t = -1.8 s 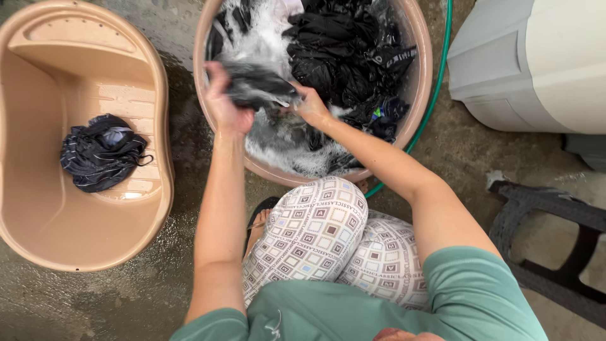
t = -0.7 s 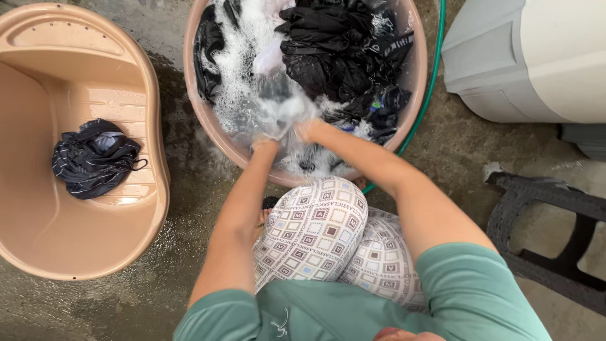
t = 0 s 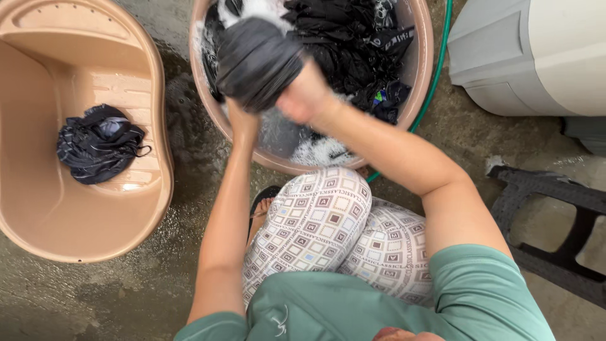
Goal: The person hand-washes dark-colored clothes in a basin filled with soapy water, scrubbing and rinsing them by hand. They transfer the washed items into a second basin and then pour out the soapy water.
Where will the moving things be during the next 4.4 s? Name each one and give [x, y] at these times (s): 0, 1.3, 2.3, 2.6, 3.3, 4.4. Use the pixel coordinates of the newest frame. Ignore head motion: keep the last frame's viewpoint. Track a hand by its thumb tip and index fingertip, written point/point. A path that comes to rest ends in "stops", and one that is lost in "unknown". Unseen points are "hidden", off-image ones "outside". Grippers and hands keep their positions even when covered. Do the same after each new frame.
dark grey heathered garment: [258, 63] [210, 92] [99, 124] stops
small black garment: hidden hidden [293, 78] [301, 92] [260, 72] [298, 125]
left hand: [273, 94]/[233, 67] [184, 60]/[184, 55] [247, 82]/[254, 50] [278, 117]/[286, 96] [219, 60]/[231, 43] [291, 132]/[288, 114]
right hand: [273, 55]/[263, 40] [290, 130]/[284, 124] [320, 50]/[331, 58] [299, 119]/[297, 112] [286, 80]/[294, 65] [303, 129]/[290, 112]

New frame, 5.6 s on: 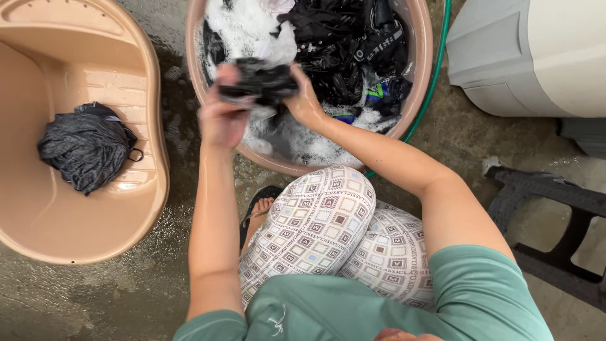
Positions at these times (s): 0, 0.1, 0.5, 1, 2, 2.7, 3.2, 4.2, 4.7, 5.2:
small black garment: [260, 83] [243, 73] [297, 77] [294, 92] [89, 168] stops
black garment with blue and green lettering: [375, 97] [375, 97] [375, 97] [375, 97] [330, 111] [304, 96] [305, 127] [298, 112] [310, 137] [321, 73]
left hand: [243, 99]/[238, 67] [205, 92]/[211, 71] [301, 55]/[292, 60] [295, 47]/[305, 60] [297, 136]/[284, 92] [252, 100]/[260, 80] [300, 113]/[289, 102] [291, 136]/[274, 108] [304, 139]/[291, 128] [318, 109]/[293, 57]
right hand: [273, 91]/[277, 60] [278, 82]/[287, 39] [322, 77]/[300, 61] [297, 84]/[304, 93] [311, 110]/[303, 108] [342, 124]/[339, 82] [305, 128]/[304, 116] [303, 131]/[307, 114] [288, 119]/[288, 110] [364, 52]/[368, 37]

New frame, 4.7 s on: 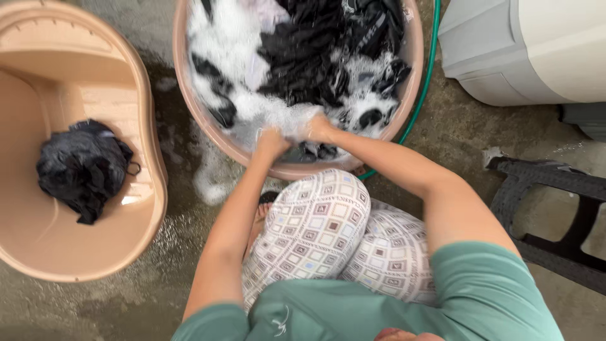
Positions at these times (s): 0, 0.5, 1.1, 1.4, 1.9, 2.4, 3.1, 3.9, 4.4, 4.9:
black garment with blue and green lettering: [301, 142] [304, 79] [266, 88] [251, 81] [216, 127] [55, 145] stops
plain black garment: [301, 64] [301, 64] [301, 64] [301, 64] [301, 64] [296, 80] [304, 84] [297, 88] [304, 102] [286, 76]
left hand: [296, 144]/[283, 134] [304, 115]/[274, 65] [210, 79]/[249, 63] [255, 51]/[269, 63] [219, 94]/[209, 91] [302, 117]/[303, 57] [307, 102]/[300, 86] [274, 79]/[259, 77] [298, 104]/[285, 96] [252, 40]/[273, 44]
right hand: [278, 126]/[277, 117] [346, 55]/[350, 39] [289, 75]/[284, 65] [244, 138]/[270, 117] [228, 157]/[220, 157] [300, 103]/[293, 74] [301, 62]/[292, 60] [315, 111]/[309, 61] [301, 117]/[297, 89] [249, 101]/[260, 74]

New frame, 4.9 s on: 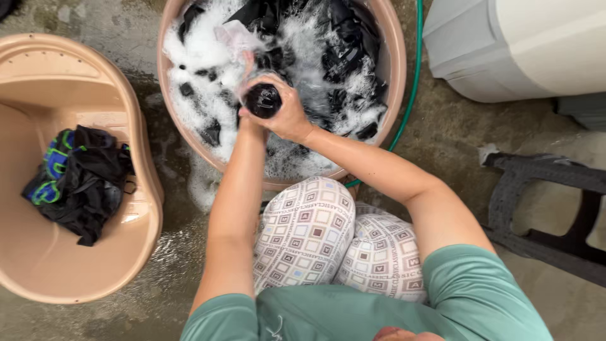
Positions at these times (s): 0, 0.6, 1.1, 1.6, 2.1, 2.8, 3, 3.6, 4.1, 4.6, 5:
plain black garment: [263, 99] [279, 113] [295, 136] [285, 62] [303, 95] [232, 132] [91, 134] stops
small charcoal garment: hidden hidden hidden hidden hidden hidden [285, 131] [299, 116] [295, 119] [270, 97] [281, 88]
left hand: [244, 60]/[263, 62] [264, 96]/[242, 86] [289, 109]/[279, 104] [226, 76]/[252, 72] [332, 119]/[310, 106] [250, 107]/[228, 103] [155, 119]/[86, 93] [268, 121]/[277, 102] [286, 126]/[282, 117] [227, 61]/[255, 56] [284, 71]/[290, 76]
right hand: [242, 119]/[251, 92] [298, 109]/[322, 79] [294, 127]/[294, 104] [308, 61]/[314, 43] [316, 57]/[289, 69] [261, 151]/[269, 148] [294, 146]/[291, 141] [331, 89]/[311, 81] [305, 124]/[299, 108] [280, 92]/[285, 68] [267, 72]/[271, 87]

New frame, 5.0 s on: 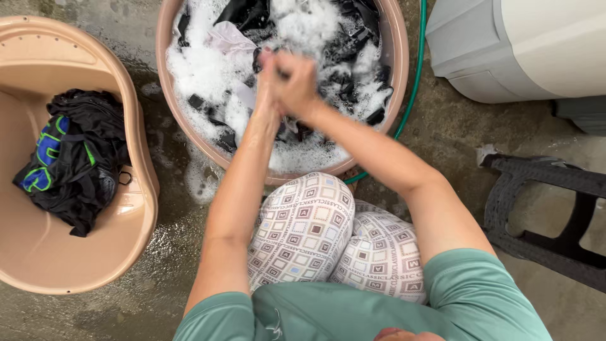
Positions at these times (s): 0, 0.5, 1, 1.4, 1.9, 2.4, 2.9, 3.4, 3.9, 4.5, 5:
small charcoal garment: [282, 81] [296, 110] [291, 88] [286, 64] [306, 89] [284, 105] [153, 113] [29, 121] stops
long black garment: hidden hidden hidden hidden hidden hidden [279, 75] [305, 82] [328, 77] [302, 113] [300, 110]
left hand: [286, 63]/[292, 68] [289, 125]/[277, 114] [294, 62]/[284, 65] [232, 74]/[252, 76] [335, 115]/[321, 102] [299, 73]/[300, 86] [136, 103]/[90, 70] [308, 117]/[293, 77] [258, 93]/[264, 76] [290, 121]/[288, 109] [286, 103]/[283, 92]
right hand: [269, 63]/[273, 79] [289, 147]/[286, 100] [291, 117]/[302, 80] [298, 56]/[293, 41] [330, 53]/[296, 66] [276, 120]/[278, 125] [286, 100]/[271, 84] [328, 69]/[340, 61] [416, 43]/[417, 36] [311, 102]/[321, 102] [310, 96]/[309, 93]

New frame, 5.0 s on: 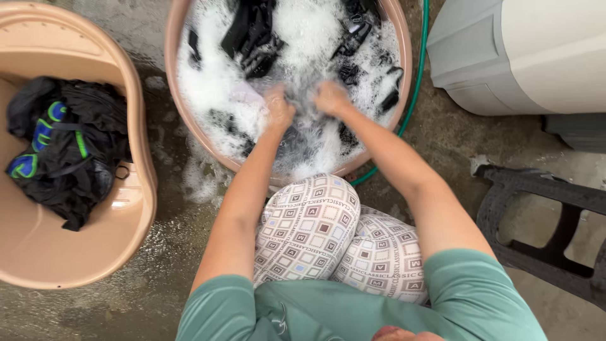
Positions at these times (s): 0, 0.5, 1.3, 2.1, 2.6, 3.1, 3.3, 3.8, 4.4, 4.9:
long black garment: [303, 109] [334, 50] [301, 121] [294, 93] [303, 107] [299, 40] [241, 78] [290, 105] [327, 88] [301, 82]
right hand: [314, 96]/[312, 93] [367, 46]/[383, 13] [299, 118]/[300, 104] [296, 69]/[300, 73] [297, 105]/[292, 87] [275, 95]/[285, 60] [288, 81]/[297, 43] [293, 120]/[286, 93] [328, 68]/[300, 75] [337, 32]/[304, 40]

